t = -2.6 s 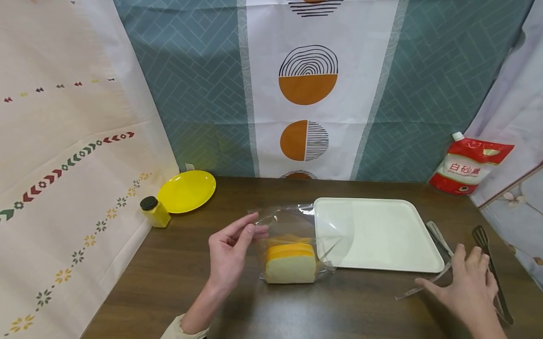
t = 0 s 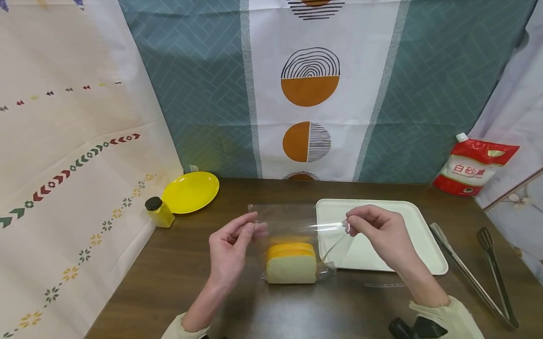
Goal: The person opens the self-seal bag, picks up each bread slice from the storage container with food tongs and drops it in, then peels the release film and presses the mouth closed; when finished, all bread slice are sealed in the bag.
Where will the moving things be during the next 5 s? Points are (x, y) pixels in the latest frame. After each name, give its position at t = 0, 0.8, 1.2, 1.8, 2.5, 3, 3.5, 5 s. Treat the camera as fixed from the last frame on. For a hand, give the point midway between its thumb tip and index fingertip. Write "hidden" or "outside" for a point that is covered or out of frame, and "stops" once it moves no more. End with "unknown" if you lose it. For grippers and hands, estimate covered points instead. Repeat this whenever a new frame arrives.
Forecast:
left hand: (254, 220) (255, 219) (254, 222) (252, 225) (252, 227) (252, 227) (251, 226) (258, 231)
right hand: (346, 220) (348, 219) (349, 220) (350, 224) (352, 230) (353, 230) (351, 232) (350, 233)

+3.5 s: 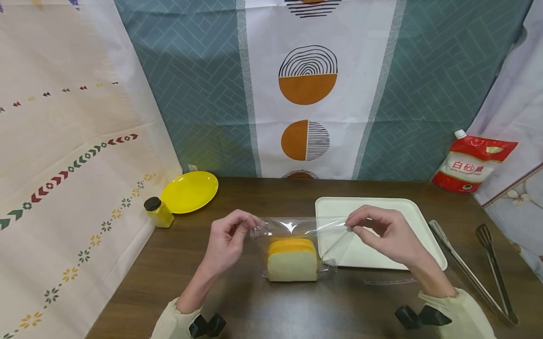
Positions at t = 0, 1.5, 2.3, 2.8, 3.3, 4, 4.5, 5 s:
left hand: (250, 225) (257, 230) (255, 220) (262, 226) (267, 231) (266, 233) (265, 231) (260, 230)
right hand: (350, 230) (348, 231) (349, 227) (345, 223) (310, 234) (280, 235) (294, 234) (310, 234)

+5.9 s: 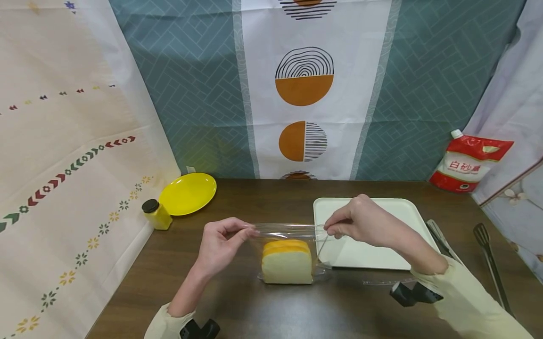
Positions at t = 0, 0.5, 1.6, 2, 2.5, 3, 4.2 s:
clear self-seal bag with bread slices: (290, 252) (289, 253) (287, 253) (280, 254) (270, 252) (268, 237) (272, 224)
left hand: (252, 231) (251, 233) (245, 229) (235, 231) (226, 227) (229, 206) (242, 186)
right hand: (326, 235) (335, 233) (332, 228) (331, 228) (317, 229) (310, 207) (303, 184)

